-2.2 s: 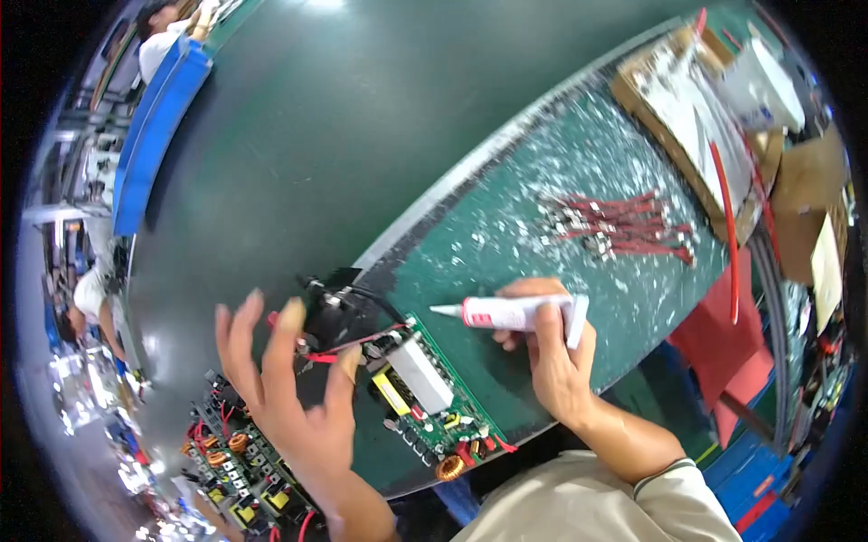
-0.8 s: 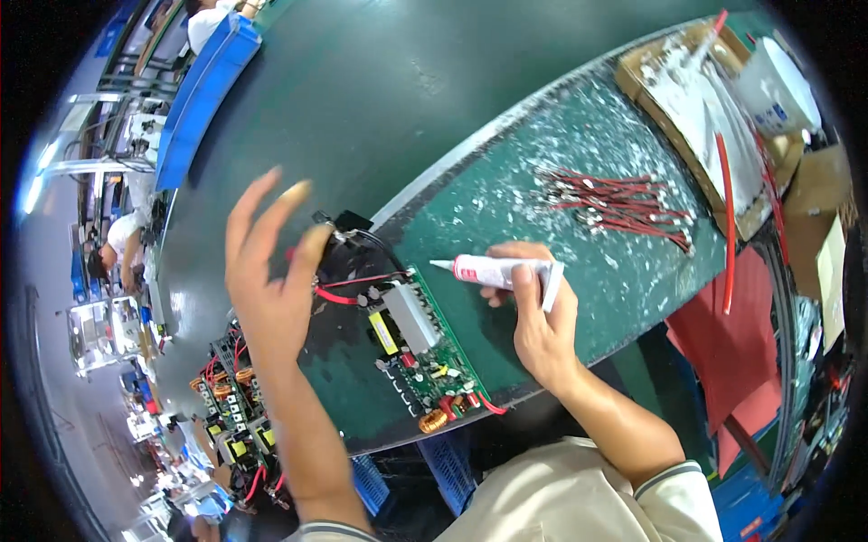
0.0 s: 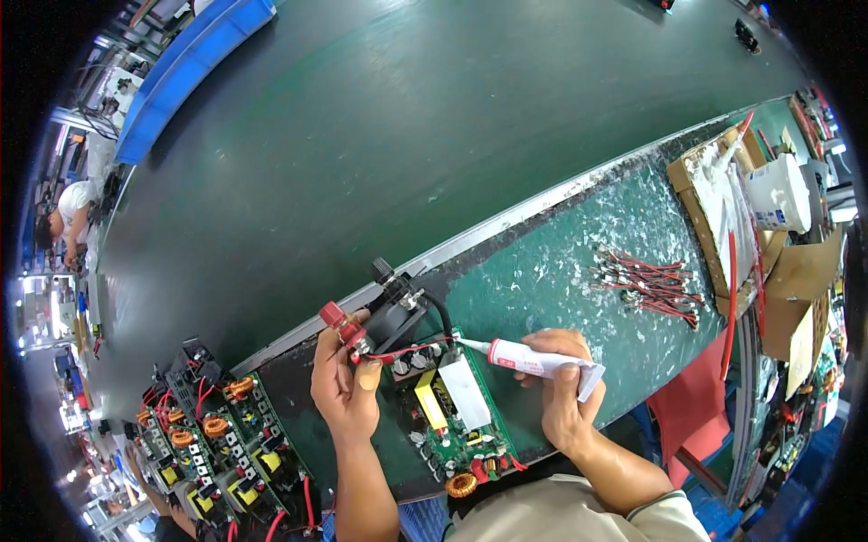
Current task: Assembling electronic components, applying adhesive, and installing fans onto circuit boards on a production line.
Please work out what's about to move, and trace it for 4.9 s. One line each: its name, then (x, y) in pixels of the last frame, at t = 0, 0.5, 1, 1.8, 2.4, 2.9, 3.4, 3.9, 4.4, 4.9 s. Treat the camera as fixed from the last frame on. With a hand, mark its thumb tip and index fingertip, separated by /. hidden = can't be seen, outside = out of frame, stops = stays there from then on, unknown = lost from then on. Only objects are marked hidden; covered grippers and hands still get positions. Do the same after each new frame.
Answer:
white adhesive tube: (532, 360) (533, 360) (534, 356) (639, 220) stops
green circuit board: (456, 413) (456, 413) (456, 413) (443, 442) (443, 425) (450, 448) (453, 396) stops
black fan panel with terminals: (384, 317) (385, 317) (385, 313) (306, 416) (313, 427) (322, 430) (327, 451) stops
black vented socket panel: hidden hidden hidden (534, 463) (538, 430) (599, 382) (596, 363) stops
left hand: (372, 357)/(351, 324) (374, 362)/(350, 324) (376, 359)/(352, 321) (326, 406)/(263, 389) (340, 438)/(314, 422) (352, 443)/(323, 422) (555, 528)/(554, 500) (378, 489)/(360, 485) (425, 490)/(415, 481) (486, 470)/(481, 456)
right hand: (572, 367)/(533, 342) (574, 365)/(536, 343) (572, 364)/(537, 342) (694, 229)/(692, 215) (549, 430)/(552, 407) (622, 364)/(653, 370) (561, 463)/(549, 434) (664, 360)/(674, 345) (663, 257)/(666, 251) (724, 206)/(724, 200)

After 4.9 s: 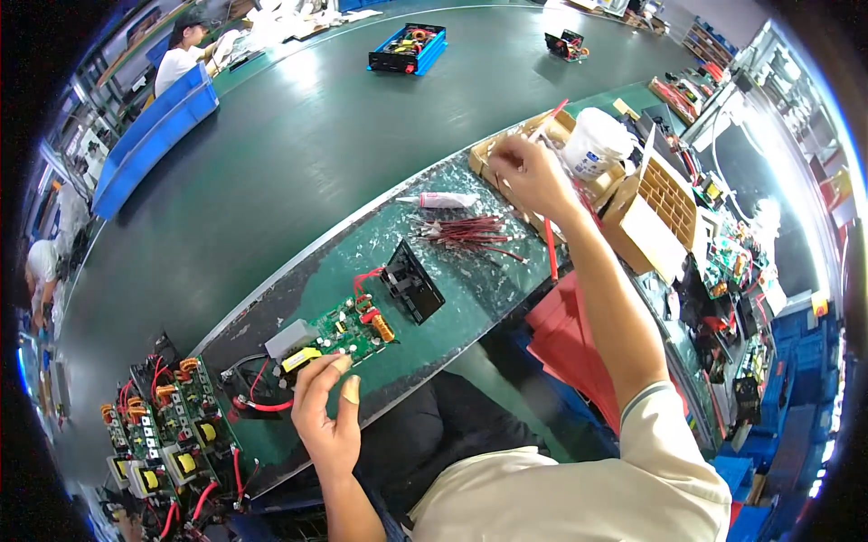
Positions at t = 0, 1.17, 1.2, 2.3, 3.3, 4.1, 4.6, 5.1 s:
thin red and black connector wire: hidden (391, 308) (387, 310) (335, 306) (332, 312) (306, 310) (319, 306) (344, 309)
left hand: (353, 380)/(344, 363) (365, 374)/(331, 349) (364, 377)/(328, 352) (359, 390)/(329, 352) (353, 390)/(329, 349) (310, 330)/(300, 306) (323, 320)/(318, 295) (340, 326)/(339, 311)
right hand: (497, 161)/(503, 159) (383, 345)/(371, 337) (382, 343)/(371, 340) (336, 335)/(332, 327) (337, 338)/(331, 333) (317, 314)/(317, 304) (328, 309)/(330, 295) (350, 300)/(347, 303)

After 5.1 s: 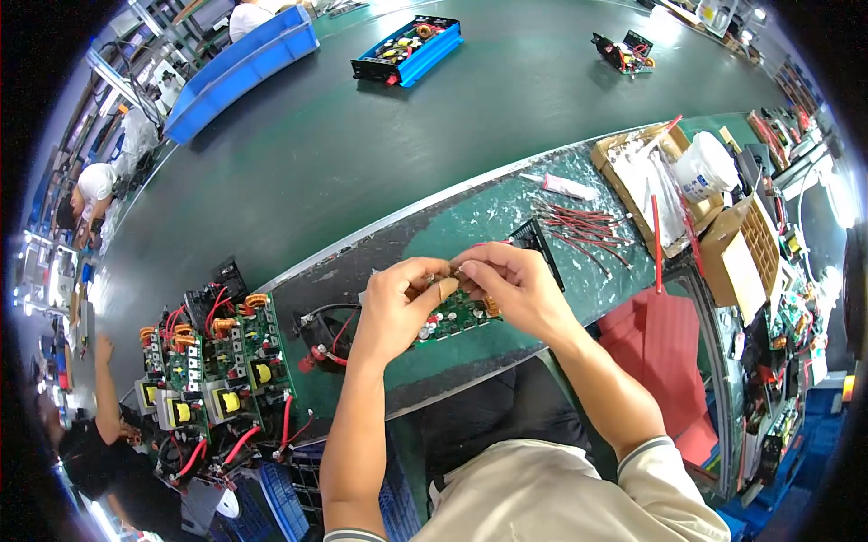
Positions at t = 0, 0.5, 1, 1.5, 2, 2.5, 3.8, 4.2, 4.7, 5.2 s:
black vented socket panel: (536, 249) (536, 249) (515, 262) (521, 263) (520, 264) (534, 249) (489, 262) (512, 243) (512, 243) (497, 230)
thin red and black connector wire: (453, 272) (466, 293) (476, 284) (475, 276) (481, 278) (480, 282) (471, 296) (473, 284) (484, 301) (473, 265)
left hand: (442, 289)/(444, 274) (460, 304)/(463, 288) (470, 290)/(473, 273) (468, 282)/(468, 265) (469, 285)/(469, 267) (475, 293)/(477, 276) (471, 303)/(475, 292) (465, 301)/(468, 283) (470, 312)/(477, 298) (458, 272)/(466, 258)
right hand: (466, 265)/(459, 267) (562, 279)/(583, 244) (517, 291)/(517, 275) (527, 287)/(534, 255) (533, 271)/(555, 219) (530, 277)/(530, 263) (505, 311)/(503, 265) (522, 291)/(545, 312) (488, 300)/(484, 314) (486, 268)/(491, 258)

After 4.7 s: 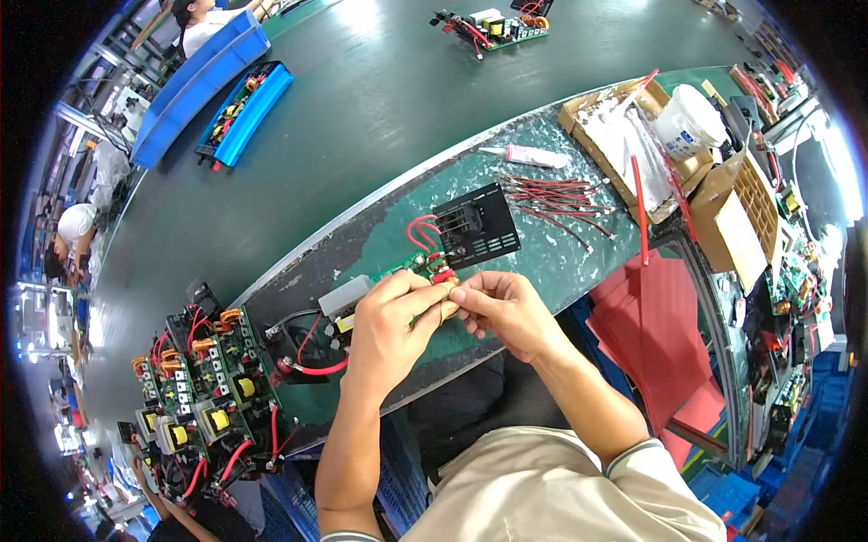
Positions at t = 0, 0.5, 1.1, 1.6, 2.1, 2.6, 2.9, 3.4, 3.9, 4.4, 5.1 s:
green circuit board: (355, 305) (355, 305) (355, 305) (355, 305) (355, 305) (355, 305) (355, 305) (355, 305) (386, 304) (402, 292) (395, 297)
black vented socket panel: (476, 226) (459, 213) (444, 221) (445, 221) (440, 226) (439, 226) (435, 231) (440, 202) stops
thin red and black connector wire: (452, 291) (436, 254) (433, 252) (435, 252) (435, 254) (433, 255) (432, 256) (403, 262) stops
long red applicator brush: (640, 206) (640, 206) (640, 206) (640, 206) (640, 206) (640, 206) (640, 206) (640, 206) (640, 206) (640, 206) (681, 162)
left hand: (437, 305)/(442, 290) (420, 264)/(427, 247) (420, 269)/(428, 250) (428, 269)/(427, 257) (427, 272)/(427, 259) (416, 272)/(422, 256) (425, 271)/(426, 260) (408, 309)/(380, 249) (424, 338)/(383, 272) (425, 331)/(386, 264) (396, 365)/(367, 345)
right hand: (454, 290)/(453, 305) (452, 254)/(458, 242) (458, 263)/(455, 224) (461, 267)/(459, 222) (459, 273)/(455, 227) (460, 270)/(457, 226) (462, 275)/(457, 226) (487, 266)/(499, 254) (450, 330)/(433, 266) (449, 323)/(442, 272) (657, 152)/(666, 149)

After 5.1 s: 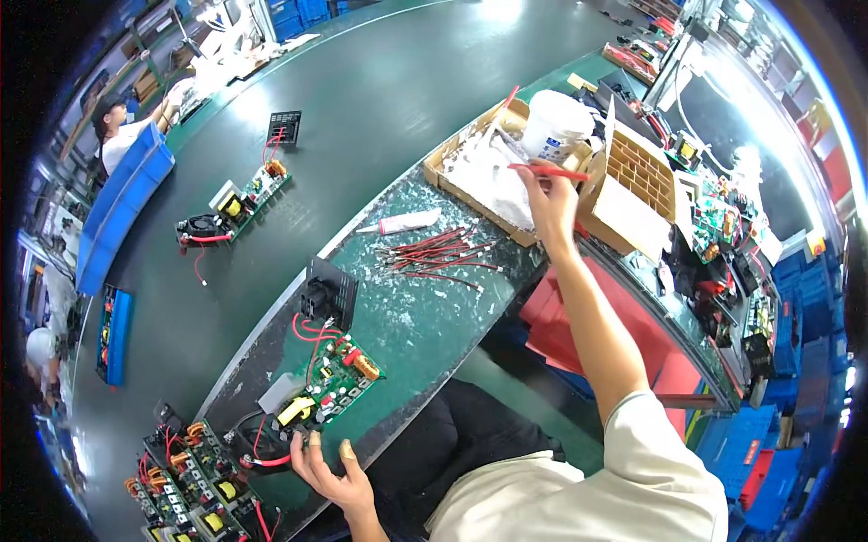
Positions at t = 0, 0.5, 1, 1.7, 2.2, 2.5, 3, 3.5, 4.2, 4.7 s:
long red applicator brush: (545, 171) (553, 190) (542, 203) (443, 400) (434, 422) (427, 432) (406, 448) (422, 406) (402, 421) (592, 316)
left hand: (342, 443)/(311, 433) (337, 437)/(311, 428) (339, 439)/(313, 431) (371, 422)/(321, 404) (371, 420)/(321, 404) (374, 422)/(320, 404) (374, 421)/(312, 407) (374, 419)/(313, 403) (374, 419)/(320, 401) (260, 452)/(196, 461)
right hand: (521, 170)/(531, 163) (518, 185)/(522, 182) (519, 199)/(511, 188) (415, 389)/(397, 380) (399, 391)/(383, 394) (388, 401)/(369, 406) (370, 421)/(351, 430) (396, 397)/(377, 391) (364, 415)/(347, 418) (544, 281)/(545, 266)

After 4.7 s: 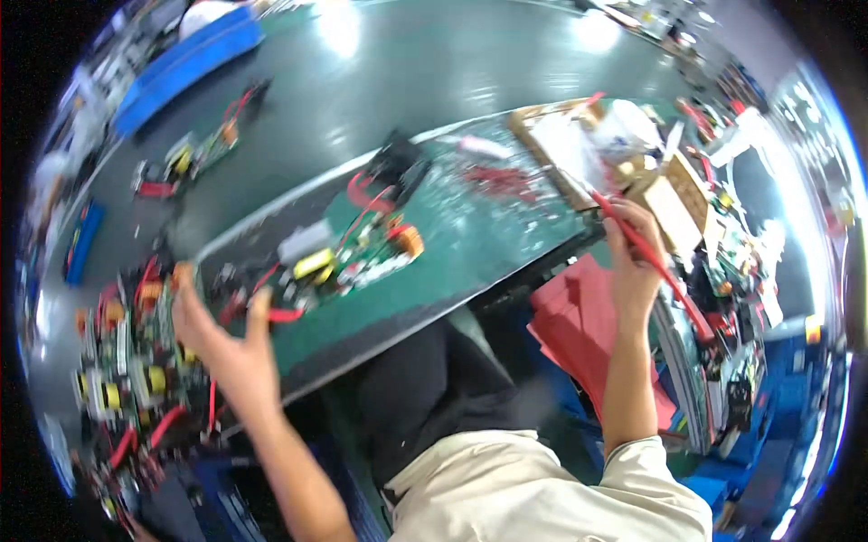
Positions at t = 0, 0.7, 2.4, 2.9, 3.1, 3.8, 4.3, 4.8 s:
green circuit board: (347, 255) (331, 112) (277, 89) stops
black fan panel with terminals: (241, 291) (247, 116) hidden (178, 109) stops
black vented socket panel: (397, 167) (415, 82) (333, 41) stops
long red applicator brush: (648, 255) (591, 195) stops
green circuit board: (201, 150) (201, 150) (366, 271) stops
black fan panel with terminals: (153, 179) (153, 179) (288, 113) (325, 179) (337, 180) (337, 180) (340, 192) (338, 192)
left hand: (263, 290)/(185, 268) (229, 111)/(217, 101) (253, 133)/(265, 71) (319, 181)/(318, 149) (318, 148)/(311, 133) (300, 231)/(299, 223) (316, 226)/(305, 208) (310, 226)/(304, 201)
right hand: (610, 222)/(615, 208) (624, 201)/(613, 171) (522, 232)/(510, 217) (277, 323)/(275, 297) (269, 311)/(247, 316) (399, 224)/(385, 213) (382, 191)/(363, 188) (365, 192)/(360, 188)

